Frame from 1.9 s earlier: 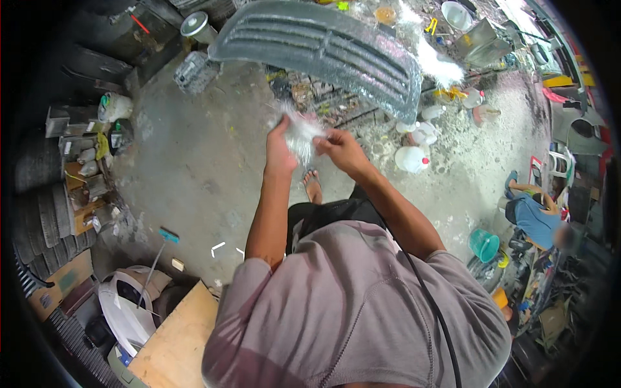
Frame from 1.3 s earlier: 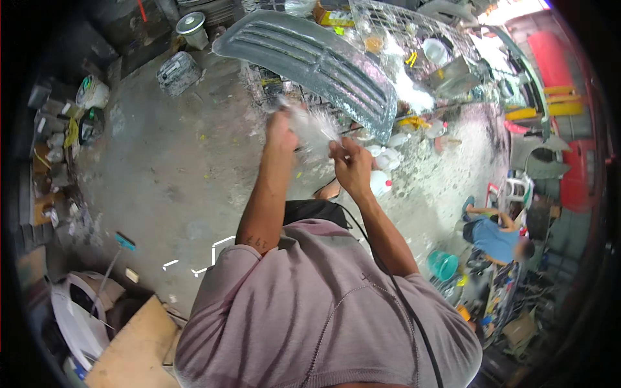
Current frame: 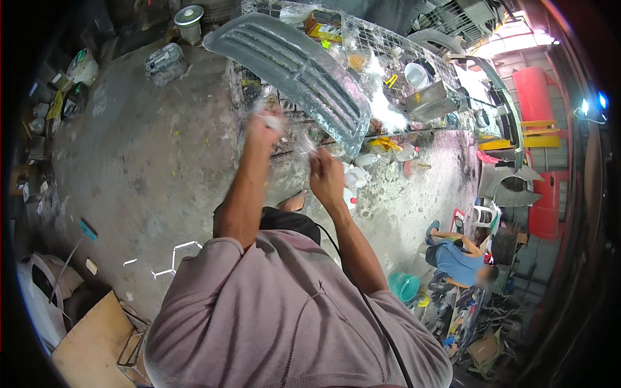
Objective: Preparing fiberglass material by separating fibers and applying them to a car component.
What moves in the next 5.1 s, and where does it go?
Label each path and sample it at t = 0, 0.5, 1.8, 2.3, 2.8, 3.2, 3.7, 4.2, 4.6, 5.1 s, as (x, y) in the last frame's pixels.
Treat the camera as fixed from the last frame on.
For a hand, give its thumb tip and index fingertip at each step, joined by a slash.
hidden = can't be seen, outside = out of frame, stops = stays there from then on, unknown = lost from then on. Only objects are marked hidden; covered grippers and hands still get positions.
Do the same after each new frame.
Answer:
white fiberglass bundle: (271, 118) (293, 106) (278, 96) (245, 114) (257, 121) (261, 134) (239, 117) (243, 129) (255, 128) (203, 117)
left hand: (269, 104)/(276, 103) (282, 103)/(297, 105) (263, 89)/(279, 95) (234, 99)/(245, 101) (243, 105)/(259, 103) (252, 112)/(262, 113) (221, 101)/(237, 98) (233, 110)/(239, 106) (238, 114)/(256, 109) (193, 105)/(204, 99)
right hand: (316, 158)/(317, 158) (288, 117)/(310, 103) (279, 105)/(282, 120) (280, 125)/(278, 133) (273, 123)/(285, 132) (268, 139)/(270, 147) (284, 117)/(286, 126) (269, 127)/(282, 125) (266, 139)/(270, 145) (276, 142)/(277, 147)

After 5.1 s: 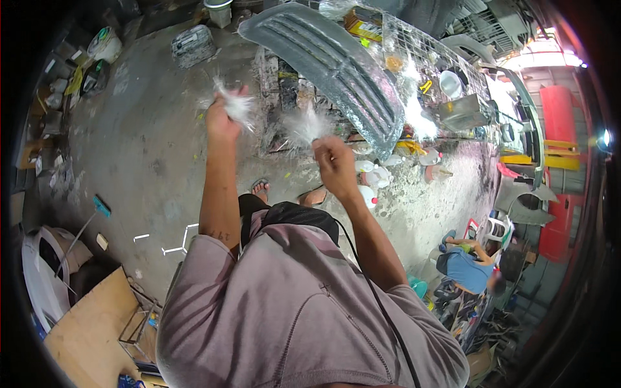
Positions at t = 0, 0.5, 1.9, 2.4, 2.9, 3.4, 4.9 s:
white fiberglass bundle: (235, 106) (270, 115) (294, 117) (298, 120) (352, 113) (299, 104) (325, 65)
left hand: (225, 92)/(237, 87) (271, 105)/(275, 104) (285, 108)/(303, 104) (298, 127)/(308, 123) (352, 115)/(350, 112) (307, 106)/(307, 105) (320, 50)/(325, 50)
right hand: (315, 143)/(315, 148) (283, 131)/(287, 130) (306, 133)/(309, 109) (324, 128)/(324, 113) (374, 110)/(377, 108) (413, 62)/(413, 58) (375, 98)/(373, 101)

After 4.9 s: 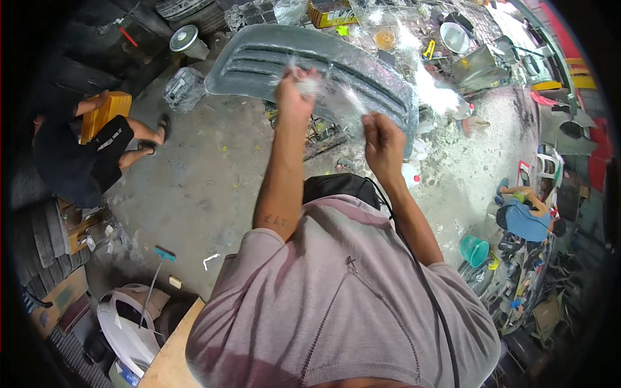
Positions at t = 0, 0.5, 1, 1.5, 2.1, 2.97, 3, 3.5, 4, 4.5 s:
white fiberglass bundle: (308, 85) (303, 81) (314, 84) (347, 88) (336, 82) (303, 65) (301, 60) (366, 80) (378, 93) (316, 82)
left hand: (294, 72)/(300, 68) (260, 74)/(321, 62) (307, 74)/(324, 71) (337, 71)/(356, 70) (321, 60)/(339, 63) (312, 53)/(323, 52) (307, 50)/(317, 48) (359, 71)/(372, 76) (376, 76)/(392, 81) (303, 63)/(306, 64)
right hand: (367, 117)/(368, 120) (322, 104)/(314, 91) (332, 112)/(319, 98) (361, 102)/(357, 108) (400, 106)/(393, 116) (378, 124)/(372, 136) (385, 129)/(378, 141) (376, 96)/(374, 99) (387, 110)/(378, 122) (376, 133)/(370, 138)

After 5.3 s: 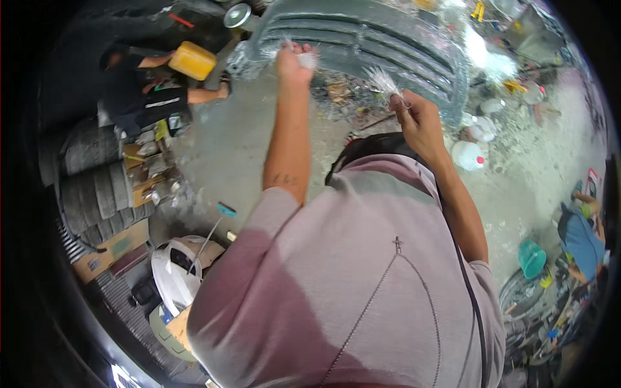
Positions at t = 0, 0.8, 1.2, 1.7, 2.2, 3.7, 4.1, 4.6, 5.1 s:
white fiberglass bundle: (302, 58) (345, 59) (342, 56) (315, 62) (294, 65) (301, 71) (340, 43) (326, 62) (289, 74)
left hand: (296, 43)/(298, 45) (308, 46)/(351, 40) (350, 56)/(353, 55) (334, 65)/(332, 59) (295, 57)/(319, 51) (285, 56)/(299, 54) (330, 37)/(350, 39) (313, 48)/(319, 46) (271, 68)/(279, 63)
right hand: (391, 94)/(393, 107) (361, 65)/(358, 80) (376, 64)/(374, 76) (350, 62)/(355, 50) (316, 74)/(325, 56) (410, 74)/(411, 87) (344, 53)/(359, 58) (337, 69)/(345, 78) (345, 70)/(355, 82)

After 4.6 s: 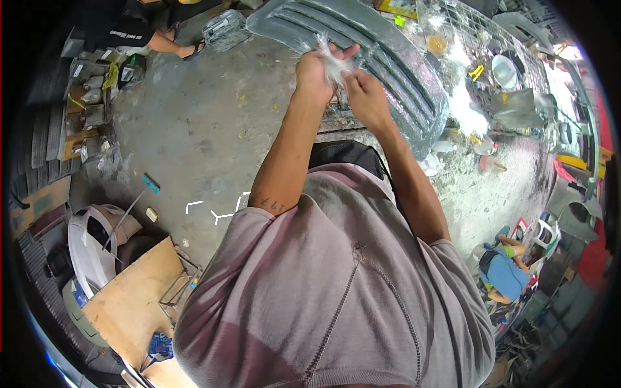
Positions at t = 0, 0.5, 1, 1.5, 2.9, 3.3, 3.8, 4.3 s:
white fiberglass bundle: (332, 64) (280, 59) (278, 48) (261, 77) (299, 67) (285, 67) (299, 59) (276, 58)
left hand: (324, 45)/(333, 46) (267, 47)/(276, 44) (278, 44)/(296, 45) (252, 52)/(272, 58) (297, 56)/(311, 59) (269, 42)/(295, 50) (316, 55)/(317, 58) (295, 50)/(298, 50)
right hand: (343, 75)/(343, 86) (353, 81)/(354, 95) (285, 65)/(295, 73) (307, 76)/(309, 94) (302, 78)/(310, 79) (334, 89)/(347, 91) (360, 94)/(368, 88) (343, 80)/(349, 79)

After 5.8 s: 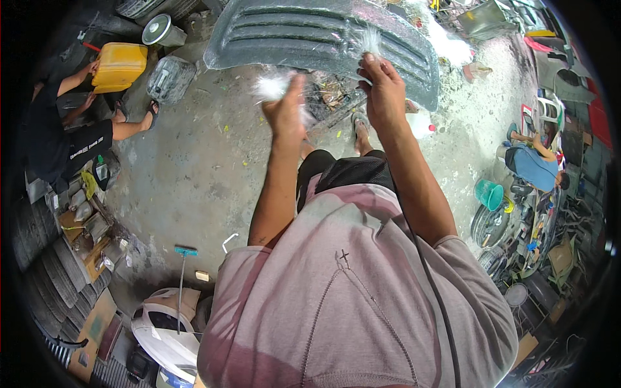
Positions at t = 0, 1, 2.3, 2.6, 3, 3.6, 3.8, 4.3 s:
white fiberglass bundle: (278, 91) (280, 286) (279, 284) (253, 259) (236, 132) (272, 112) (281, 105) (302, 96)
small white fiberglass tuft: (371, 42) (247, 16) (241, 19) (251, 11) hidden hidden hidden hidden
left hand: (298, 78)/(292, 78) (276, 273)/(278, 270) (274, 274)/(277, 268) (254, 243)/(255, 241) (244, 118)/(244, 114) (236, 111)/(276, 79) (272, 91)/(289, 81) (289, 76)/(297, 73)
right hand: (368, 57)/(365, 59) (256, 17)/(258, 14) (245, 32)/(241, 24) (250, 88)/(236, 74) (258, 108)/(248, 104) (284, 102)/(269, 87) (315, 99)/(312, 73) (328, 95)/(331, 105)

